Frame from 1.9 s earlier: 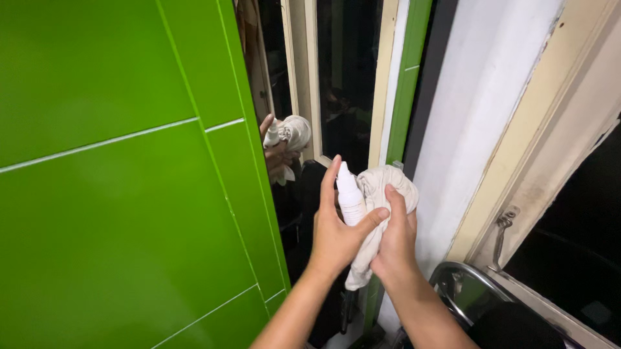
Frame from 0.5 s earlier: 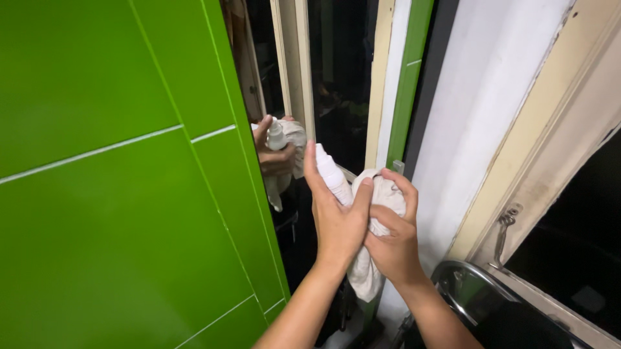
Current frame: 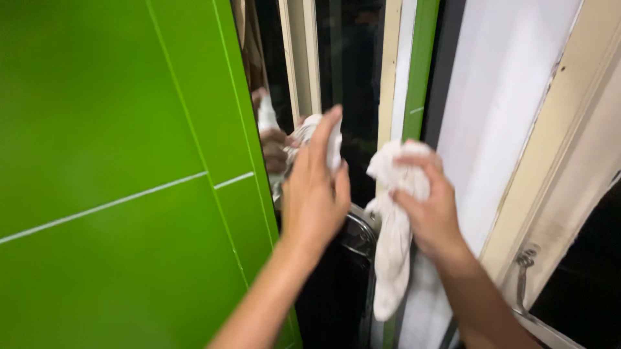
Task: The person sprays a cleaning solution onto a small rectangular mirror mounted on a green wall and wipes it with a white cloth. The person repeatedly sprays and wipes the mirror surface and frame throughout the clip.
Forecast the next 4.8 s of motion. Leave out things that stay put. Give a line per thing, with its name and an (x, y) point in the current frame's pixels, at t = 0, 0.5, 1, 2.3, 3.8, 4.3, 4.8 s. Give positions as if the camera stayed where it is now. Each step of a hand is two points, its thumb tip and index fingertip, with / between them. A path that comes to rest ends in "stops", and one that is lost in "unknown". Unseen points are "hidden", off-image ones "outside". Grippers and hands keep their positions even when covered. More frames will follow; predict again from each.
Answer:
small white spray bottle: (333, 150) (288, 24) (278, 5) outside (282, 146) (292, 141) (304, 97)
white cloth: (393, 208) (372, 125) (362, 122) (384, 122) (389, 172) (395, 177) (401, 180)
left hand: (340, 161)/(335, 106) (318, 33)/outside (287, 7)/outside outside (301, 144)/(331, 97) (309, 140)/(345, 97) (314, 91)/(352, 41)
right hand: (394, 192)/(395, 162) (381, 86)/(414, 54) (373, 77)/(380, 58) (394, 72)/(399, 55) (398, 138)/(395, 122) (403, 147)/(416, 127) (409, 150)/(425, 126)

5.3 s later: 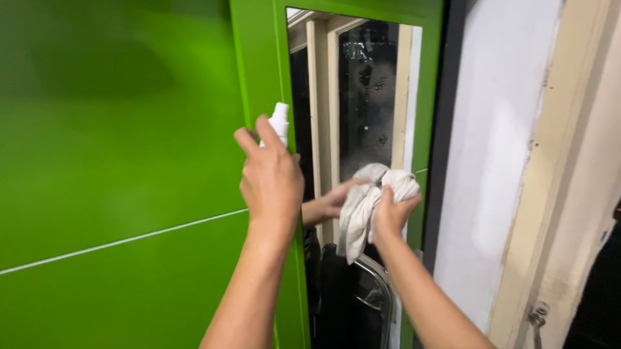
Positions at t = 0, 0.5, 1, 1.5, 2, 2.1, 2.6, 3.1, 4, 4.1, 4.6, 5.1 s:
small white spray bottle: (275, 136) (265, 145) (261, 98) (261, 100) (261, 102) (261, 101) (262, 101) (264, 121) (263, 153) (264, 154) (272, 168) (269, 199)
white cloth: (378, 201) (378, 200) (389, 132) (342, 73) (368, 33) (329, 24) (392, 81) (315, 113) (318, 184) (310, 196) (405, 188) (319, 234)
left hand: (295, 155)/(261, 118) (287, 164)/(250, 125) (291, 128)/(240, 74) (280, 132)/(240, 74) (278, 131)/(238, 75) (279, 132)/(238, 75) (279, 131)/(240, 78) (282, 150)/(249, 112) (279, 175)/(246, 133) (277, 175)/(247, 133) (284, 187)/(256, 144) (281, 215)/(253, 176)
right hand: (387, 184)/(419, 182) (384, 183)/(413, 189) (400, 111)/(429, 114) (332, 70)/(355, 38) (367, 18)/outside (318, 30)/outside (398, 71)/(421, 52) (312, 125)/(326, 101) (316, 200)/(330, 175) (305, 205)/(318, 187) (412, 177)/(434, 170) (318, 240)/(331, 222)

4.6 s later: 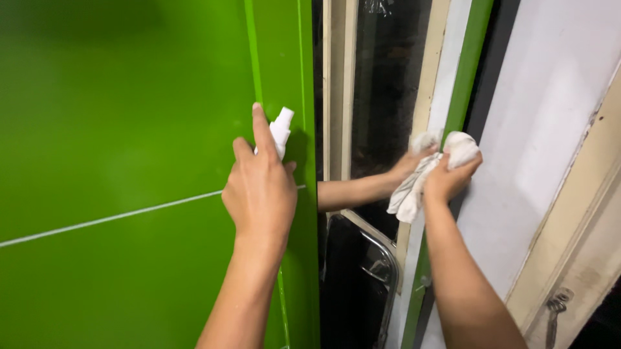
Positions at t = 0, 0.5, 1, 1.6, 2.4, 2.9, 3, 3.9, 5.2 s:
small white spray bottle: (275, 142) (269, 183) (265, 186) (344, 168) (389, 195) (359, 142) (360, 129) (220, 16) (231, 44)
white cloth: (437, 167) (329, 220) (406, 191) (403, 227) (417, 230) (390, 213) (388, 182) outside (351, 24)
left hand: (290, 167)/(252, 108) (284, 203)/(247, 152) (280, 206)/(240, 153) (360, 193)/(349, 135) (403, 234)/(390, 178) (386, 151)/(366, 121) (403, 145)/(380, 110) (224, 33)/(204, 13) (231, 52)/(218, 38)
right hand: (447, 153)/(477, 147) (327, 225)/(346, 208) (405, 183)/(437, 178) (363, 210)/(360, 162) (432, 176)/(430, 161) (411, 177)/(413, 148) (395, 173)/(397, 136) (295, 1)/outside (330, 52)/outside

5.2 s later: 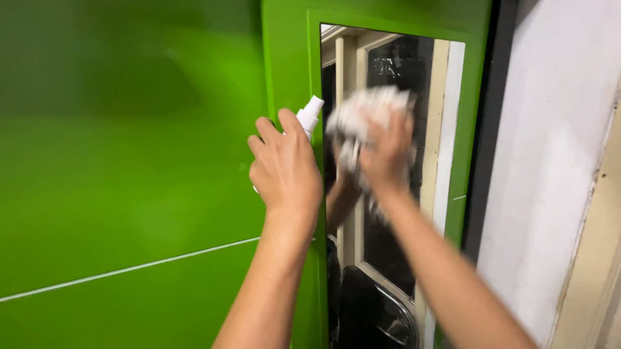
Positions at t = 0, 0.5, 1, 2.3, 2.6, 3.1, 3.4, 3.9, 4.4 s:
small white spray bottle: (294, 136) (291, 141) (292, 141) (296, 148) stops
white cloth: (374, 118) (364, 104) (373, 64) (412, 81) (413, 114) (368, 174) (437, 158) (372, 183) (367, 192)
left hand: (293, 140)/(286, 132) (291, 147)/(284, 136) (293, 146)/(287, 140) (295, 150)/(290, 143) (297, 150)/(292, 143) (295, 149)/(290, 139) (297, 146)/(292, 140) (295, 149)/(290, 140) (295, 152)/(291, 145)
right hand: (359, 136)/(378, 102) (337, 119)/(351, 96) (359, 61)/(377, 61) (399, 87)/(417, 75) (401, 108)/(419, 100) (361, 182)/(362, 161) (434, 143)/(445, 146) (365, 199)/(352, 175) (363, 203)/(348, 181)

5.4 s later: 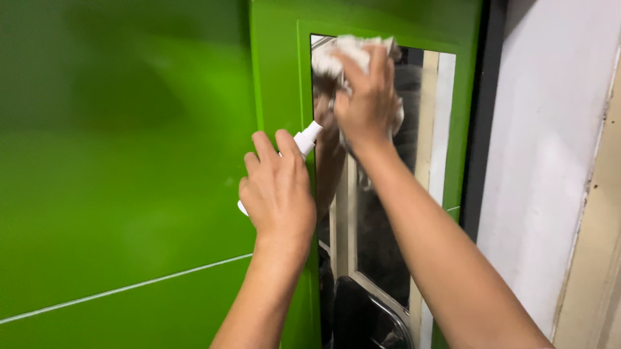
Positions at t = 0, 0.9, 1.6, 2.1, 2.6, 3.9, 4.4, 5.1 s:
small white spray bottle: (286, 162) (286, 165) (281, 160) (281, 174) (286, 143) (284, 151) stops
white cloth: (359, 63) (375, 107) (378, 105) (385, 58) (386, 128) (404, 169) (410, 110) (418, 127)
left hand: (289, 163)/(282, 154) (287, 164)/(282, 158) (282, 161)/(275, 155) (280, 171)/(273, 163) (293, 126)/(282, 126) (292, 140)/(280, 136) (292, 141)/(282, 137) (290, 140)/(279, 131)
right hand: (348, 94)/(333, 57) (367, 130)/(361, 98) (370, 126)/(363, 96) (375, 75)/(371, 41) (379, 144)/(374, 120) (402, 183)/(389, 160) (404, 129)/(401, 102) (411, 139)/(415, 115)

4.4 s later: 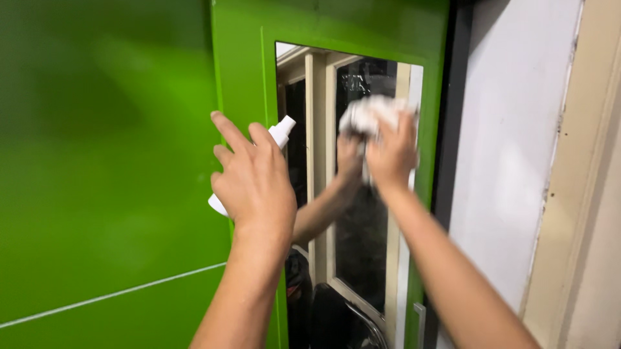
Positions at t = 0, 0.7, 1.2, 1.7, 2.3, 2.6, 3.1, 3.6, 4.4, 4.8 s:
small white spray bottle: (254, 162) (250, 162) (358, 157) (248, 135) (259, 156) (257, 156) (256, 157) (259, 156) (334, 113) (347, 140)
white cloth: (382, 121) (390, 137) (416, 201) (393, 148) (400, 156) (409, 90) (414, 112) (410, 170) (421, 139) (420, 147)
left hand: (261, 151)/(251, 147) (259, 151)/(247, 142) (384, 143)/(404, 96) (272, 145)/(276, 76) (273, 153)/(285, 98) (270, 155)/(286, 101) (267, 157)/(288, 106) (274, 155)/(290, 104) (350, 100)/(389, 58) (375, 141)/(398, 103)
right hand: (377, 139)/(373, 113) (384, 149)/(387, 125) (397, 196)/(399, 174) (391, 154)/(379, 126) (397, 169)/(386, 149) (403, 97)/(397, 72) (417, 116)/(425, 90) (404, 176)/(400, 156) (415, 140)/(416, 121) (413, 153)/(411, 134)

